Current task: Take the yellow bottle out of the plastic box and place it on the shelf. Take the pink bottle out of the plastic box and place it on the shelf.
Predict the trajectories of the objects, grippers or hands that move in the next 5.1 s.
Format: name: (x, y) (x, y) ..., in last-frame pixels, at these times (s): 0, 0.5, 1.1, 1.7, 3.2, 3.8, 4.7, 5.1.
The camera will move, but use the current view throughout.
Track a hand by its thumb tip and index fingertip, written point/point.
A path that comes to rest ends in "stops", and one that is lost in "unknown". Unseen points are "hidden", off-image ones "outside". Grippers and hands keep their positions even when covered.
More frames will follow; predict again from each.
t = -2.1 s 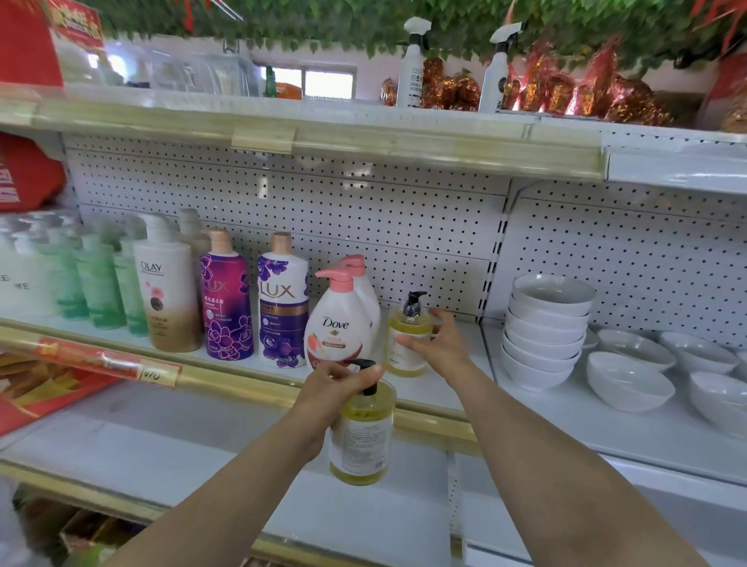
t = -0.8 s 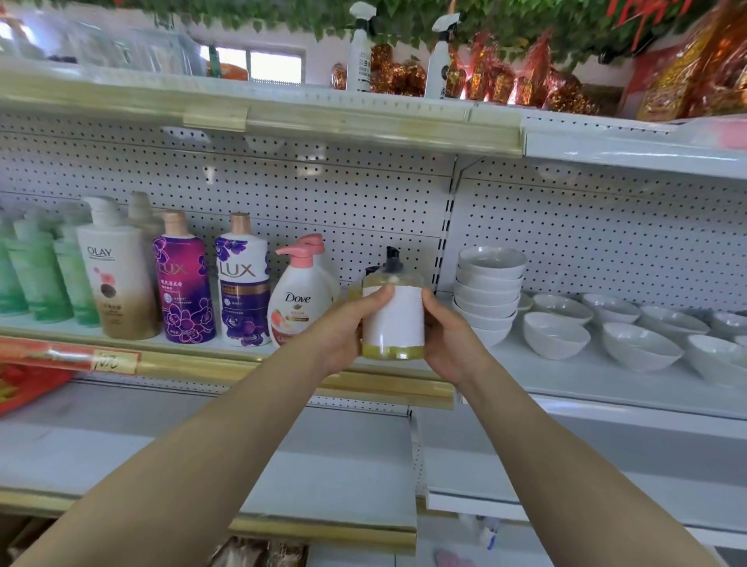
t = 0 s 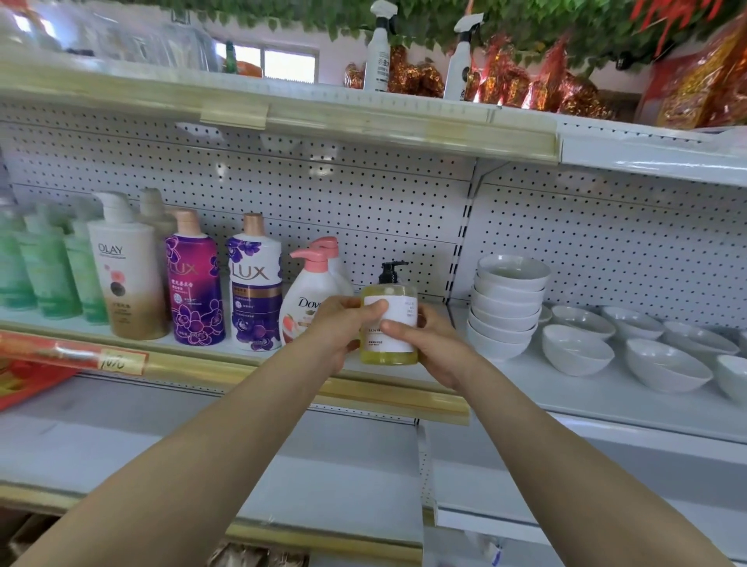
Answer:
yellow bottle with black pump: (390, 324) (386, 326) (374, 336) stops
pink pump bottle: hidden hidden hidden hidden outside outside outside (360, 510)
pink pump bottle: hidden hidden hidden hidden outside outside outside (301, 543)
left hand: (386, 305)/(377, 305) (329, 289)/(298, 277) (329, 324)/(285, 290) (324, 330)/(282, 298) outside outside outside (330, 475)/(324, 493)
right hand: (378, 328)/(388, 308) (374, 333)/(387, 310) (360, 344)/(382, 315) (360, 348)/(385, 318) outside/(406, 564) outside outside (373, 450)/(386, 440)

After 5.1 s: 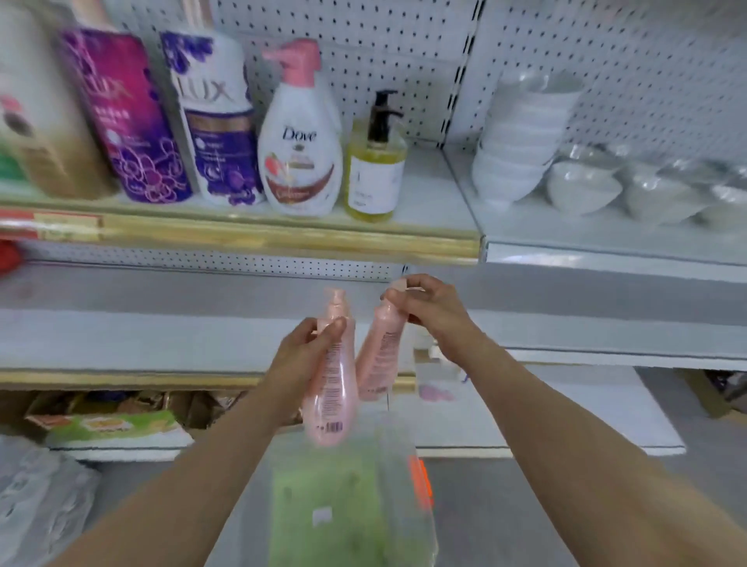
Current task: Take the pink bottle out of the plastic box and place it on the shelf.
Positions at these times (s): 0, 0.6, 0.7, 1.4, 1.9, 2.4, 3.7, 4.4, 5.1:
yellow bottle with black pump: (375, 178) (375, 178) (375, 178) (375, 178) (375, 178) (375, 178) (375, 178) (375, 178) (390, 176)
pink pump bottle: (382, 348) (466, 160) (465, 147) (453, 154) (448, 150) (433, 143) (437, 119) stops
pink pump bottle: (330, 380) (395, 251) (404, 242) (434, 239) (431, 238) (423, 223) (499, 126) (506, 147) (470, 141)
left hand: (348, 322)/(342, 339) (400, 186)/(384, 202) (407, 178)/(389, 196) (436, 172)/(408, 193) (433, 178)/(402, 199) (421, 163)/(396, 185) (463, 65)/(474, 74) (496, 80)/(460, 68) (395, 171)/(371, 147)
right hand: (386, 297)/(396, 289) (481, 62)/(473, 66) (480, 53)/(470, 52) (450, 105)/(460, 78) (448, 108)/(450, 86) (442, 103)/(439, 74) (482, 102)/(472, 99) (455, 138)/(446, 109) (441, 153)/(453, 122)

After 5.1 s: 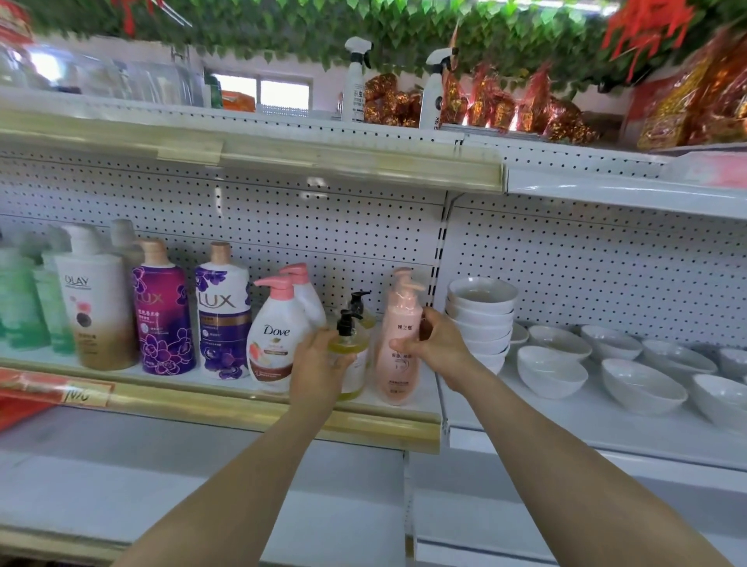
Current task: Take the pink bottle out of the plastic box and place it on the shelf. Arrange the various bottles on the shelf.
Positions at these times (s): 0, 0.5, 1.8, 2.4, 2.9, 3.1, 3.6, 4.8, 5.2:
pink pump bottle: (399, 346) (396, 347) (396, 364) stops
left hand: (354, 358)/(338, 336) (352, 360)/(336, 333) outside outside outside outside outside outside outside
right hand: (391, 346)/(404, 320) (388, 350)/(401, 323) outside outside outside outside outside outside outside

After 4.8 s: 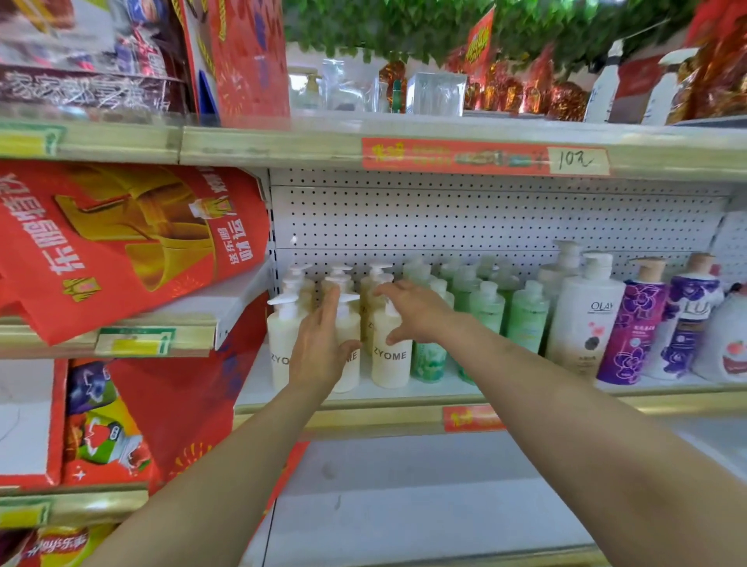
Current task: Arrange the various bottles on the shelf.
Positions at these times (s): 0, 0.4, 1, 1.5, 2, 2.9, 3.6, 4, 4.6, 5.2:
translucent green bottle: (431, 339) (431, 339) (431, 339) (436, 335) (448, 335) (443, 342) stops
translucent green bottle: (525, 323) (525, 323) (525, 323) (525, 323) (525, 323) (525, 323) (525, 336) (528, 339) stops
left hand: (359, 342)/(334, 285) (356, 342)/(346, 290) (385, 346)/(372, 282) (412, 347)/(407, 284) (447, 323)/(424, 258) (465, 330)/(447, 288) (504, 321)/(487, 274) (501, 328)/(481, 271) (563, 319)/(547, 274) (558, 314)/(536, 276)
right hand: (388, 341)/(375, 289) (383, 343)/(374, 297) (407, 283)/(415, 243) (430, 315)/(426, 279) (445, 289)/(439, 246) (486, 310)/(475, 268) (529, 324)/(512, 290) (532, 326)/(515, 293) (585, 293)/(573, 248) (593, 298)/(573, 251)

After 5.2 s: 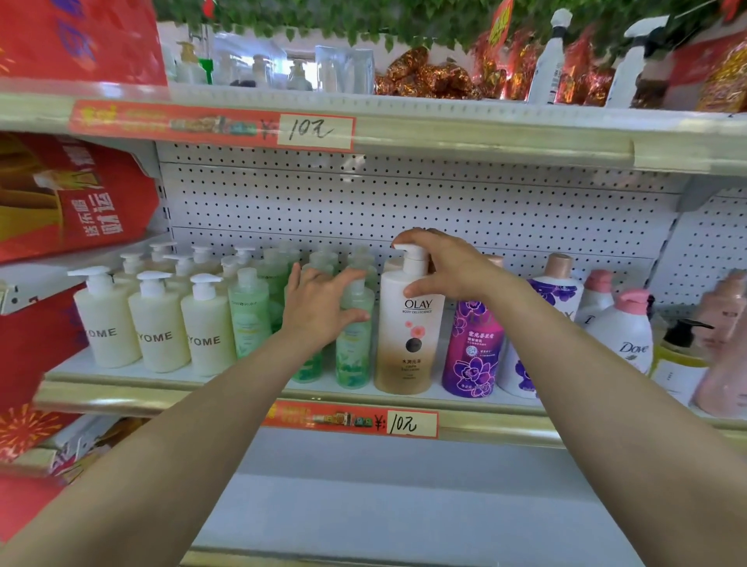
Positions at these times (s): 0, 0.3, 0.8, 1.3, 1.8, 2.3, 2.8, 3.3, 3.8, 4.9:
left hand: (372, 310)/(361, 266) (371, 307)/(361, 267) (368, 314)/(359, 270) (438, 315)/(439, 259) (428, 315)/(429, 273) (425, 313)/(429, 273) (462, 313)/(459, 265) (487, 333)/(492, 273) (489, 334)/(493, 276) (493, 326)/(505, 270)
right hand: (405, 294)/(396, 241) (404, 292)/(395, 239) (405, 287)/(404, 227) (477, 312)/(475, 253) (476, 305)/(473, 253) (476, 306)/(473, 249) (535, 280)/(554, 224) (542, 311)/(540, 256) (547, 308)/(543, 260) (550, 311)/(540, 261)

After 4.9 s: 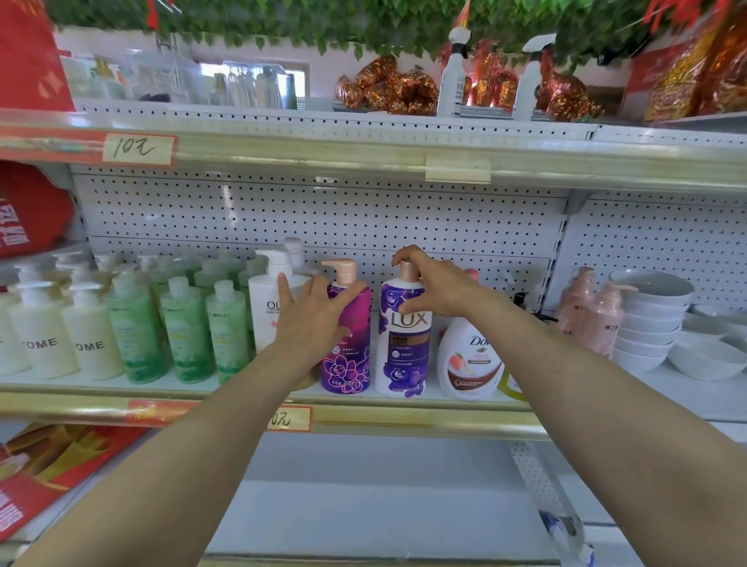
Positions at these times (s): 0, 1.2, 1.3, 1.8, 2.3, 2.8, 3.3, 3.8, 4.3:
pink pump bottle: (600, 326) (600, 326) (600, 326) (600, 326) (600, 326) (592, 354) (573, 348) stops
left hand: (352, 324)/(361, 272) (417, 333)/(422, 279) (417, 334)/(421, 280) (482, 360)/(490, 305) (485, 356)/(488, 308) (505, 375)/(501, 324) (511, 377)/(500, 329) (512, 374)/(494, 329) (516, 374)/(498, 325)
right hand: (401, 309)/(396, 263) (469, 336)/(470, 285) (470, 337)/(470, 284) (524, 348)/(524, 304) (520, 361)/(520, 317) (583, 302)/(597, 278) (583, 372)/(588, 355) stops

